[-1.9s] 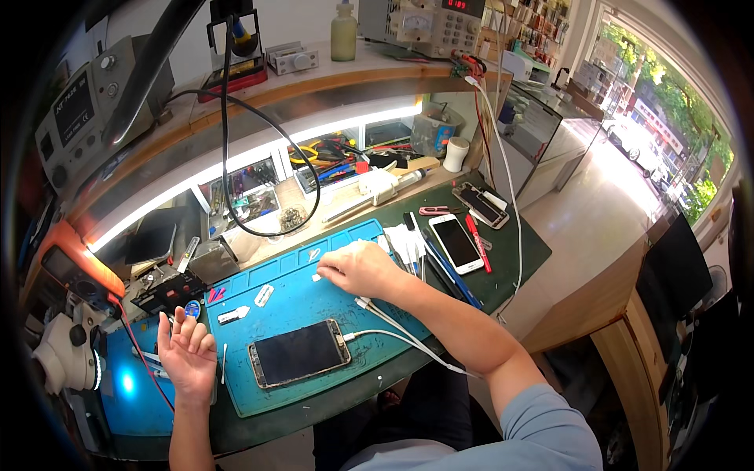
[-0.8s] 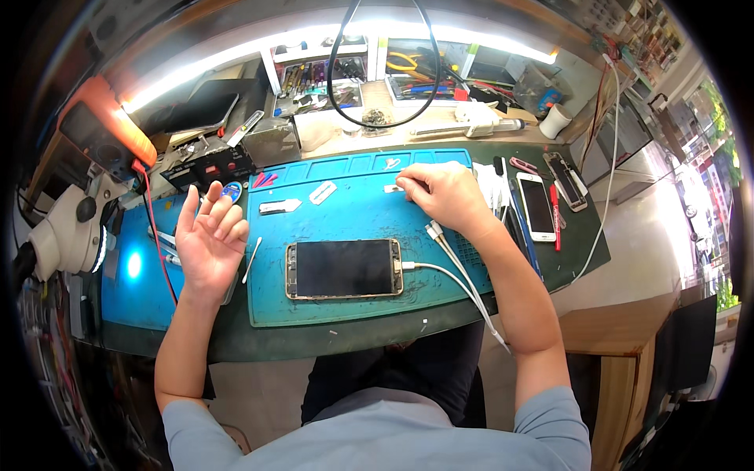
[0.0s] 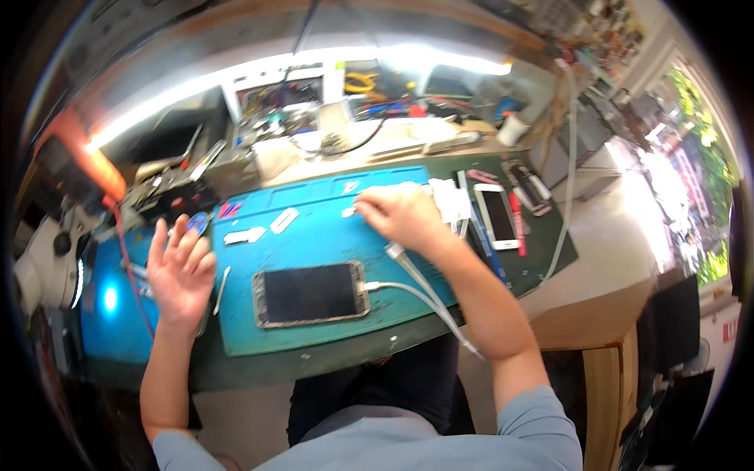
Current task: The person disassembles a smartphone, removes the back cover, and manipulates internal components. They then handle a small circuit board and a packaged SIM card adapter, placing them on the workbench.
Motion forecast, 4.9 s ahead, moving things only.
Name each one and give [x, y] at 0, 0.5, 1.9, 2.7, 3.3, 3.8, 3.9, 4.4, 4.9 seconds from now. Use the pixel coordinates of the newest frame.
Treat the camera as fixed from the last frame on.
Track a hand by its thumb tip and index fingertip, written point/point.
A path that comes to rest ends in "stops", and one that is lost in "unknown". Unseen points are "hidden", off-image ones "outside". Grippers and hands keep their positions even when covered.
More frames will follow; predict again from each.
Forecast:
opened smartphone with loose black screen: [310, 294] [310, 294] [305, 296] [313, 293] [314, 258] [297, 233] [296, 239] [290, 249] [294, 253]
white multi-head charging cable: [469, 346] [469, 346] [469, 346] [469, 346] [441, 368] [390, 386] [382, 390] [380, 394] [376, 398]
left hand: [161, 222]/[182, 218] [159, 223]/[178, 220] [279, 334]/[275, 243] [274, 328]/[285, 258] [262, 268]/[230, 201] [255, 239]/[313, 231] [255, 238]/[313, 232] [248, 247]/[316, 245] [255, 253]/[314, 249]
right hand: [361, 208]/[364, 203] [358, 209]/[362, 205] [313, 285]/[294, 243] [337, 216]/[335, 212] [334, 233]/[319, 241] [330, 223]/[311, 217] [325, 228]/[308, 221] [339, 197]/[319, 199] [345, 196]/[325, 189]

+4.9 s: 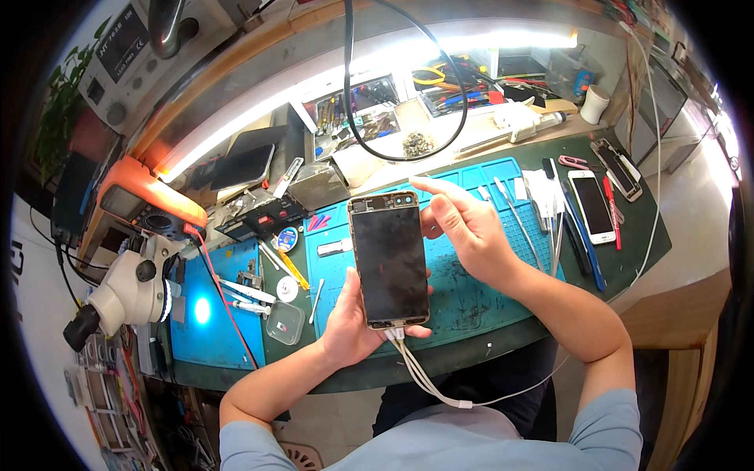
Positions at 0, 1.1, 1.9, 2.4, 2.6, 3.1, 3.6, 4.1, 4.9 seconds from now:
white multi-head charging cable: [464, 404] [462, 401] [465, 396] [464, 399] [462, 397] [460, 399] [456, 396] stops
left hand: [348, 265]/[409, 256] [363, 276]/[412, 257] [407, 320]/[402, 257] [407, 319]/[403, 257] [400, 306]/[406, 258] [397, 297]/[407, 256] [393, 293]/[408, 255] [381, 278]/[405, 251] [395, 295]/[409, 255]
right hand: [436, 201]/[414, 195] [428, 217]/[410, 190] [422, 219]/[419, 206] [424, 220]/[423, 208] [424, 220]/[423, 206] [423, 221]/[422, 207] [426, 216]/[424, 190] [425, 213]/[417, 192] [426, 216]/[418, 196]

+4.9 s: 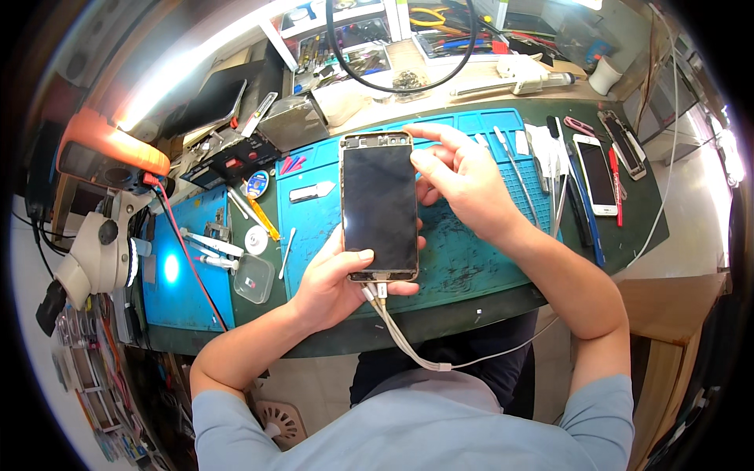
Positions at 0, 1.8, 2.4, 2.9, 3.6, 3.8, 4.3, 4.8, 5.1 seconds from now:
left hand: [376, 250]/[393, 204] [339, 222]/[398, 209] [339, 222]/[399, 211] [340, 221]/[399, 209] [341, 219]/[400, 206] [337, 221]/[396, 208] [323, 214]/[379, 201] [329, 218]/[390, 209] [331, 217]/[393, 207]
right hand: [416, 159]/[407, 137] [422, 152]/[404, 135] [424, 153]/[393, 143] [424, 150]/[399, 152] [423, 148]/[399, 158] [418, 150]/[399, 161] [404, 173]/[381, 120] [417, 161]/[388, 124] [416, 161]/[390, 125]

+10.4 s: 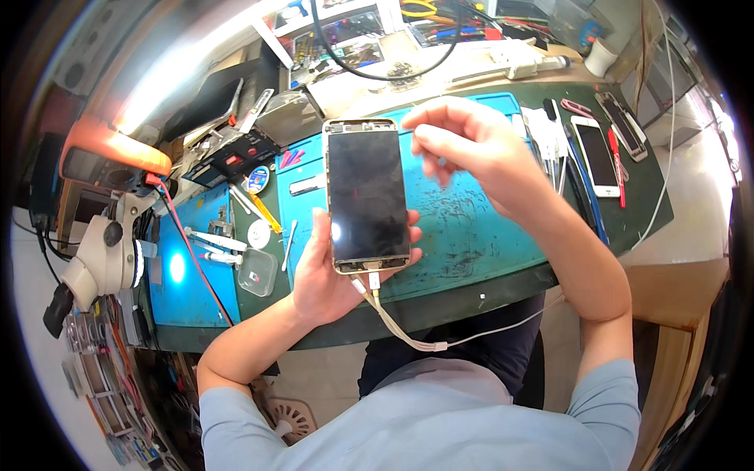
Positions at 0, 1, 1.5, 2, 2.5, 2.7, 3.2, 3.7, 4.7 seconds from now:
opened smartphone with loose black screen: [366, 197] [364, 205] [377, 207] stops
white multi-head charging cable: [439, 346] [431, 364] [436, 366] [426, 359] [413, 358] [411, 354] [411, 349] [414, 353] [419, 354]
left hand: [311, 204]/[395, 196] [344, 253]/[377, 180] [376, 257]/[369, 180] [355, 226]/[373, 185] [346, 217]/[384, 196] [346, 217]/[383, 195] [348, 218]/[385, 196] [340, 211]/[389, 203] [346, 216]/[386, 197]
right hand: [422, 143]/[403, 136] [381, 243]/[402, 177] [388, 235]/[390, 180] [426, 195]/[405, 182] [441, 209]/[434, 186] [441, 211]/[437, 178] [445, 214]/[459, 159] [447, 211]/[460, 163] [446, 207]/[455, 164]

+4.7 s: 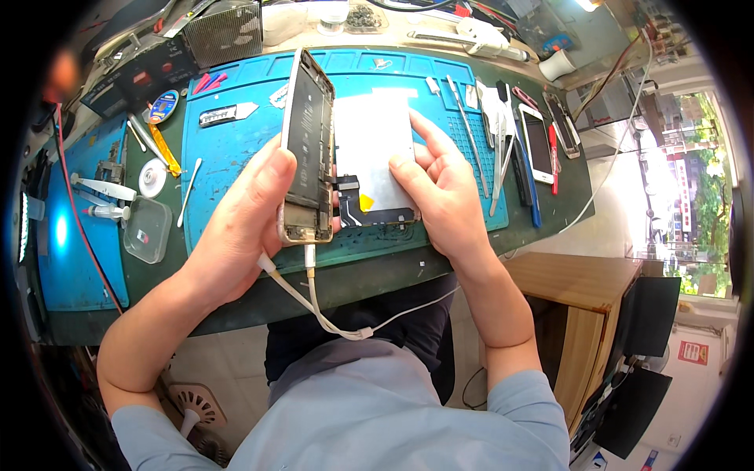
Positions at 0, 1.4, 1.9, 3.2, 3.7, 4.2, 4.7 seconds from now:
opened smartphone with loose black screen: [311, 147] [311, 147] [312, 146] [292, 186] [288, 181] [282, 147] [283, 145]
white multi-head charging cable: [365, 333] [364, 326] [363, 327] [374, 340] [382, 344] [388, 346] [393, 334]
left hand: [283, 147]/[323, 137] [290, 152]/[320, 141] [291, 150]/[320, 139] [251, 145]/[316, 153] [229, 146]/[302, 150] [230, 141]/[316, 135] [227, 136]/[311, 135]
right hand: [392, 160]/[402, 118] [393, 162]/[406, 116] [394, 162]/[405, 115] [293, 131]/[347, 58] [295, 108]/[343, 56] [335, 66]/[336, 74] [330, 79]/[324, 65]

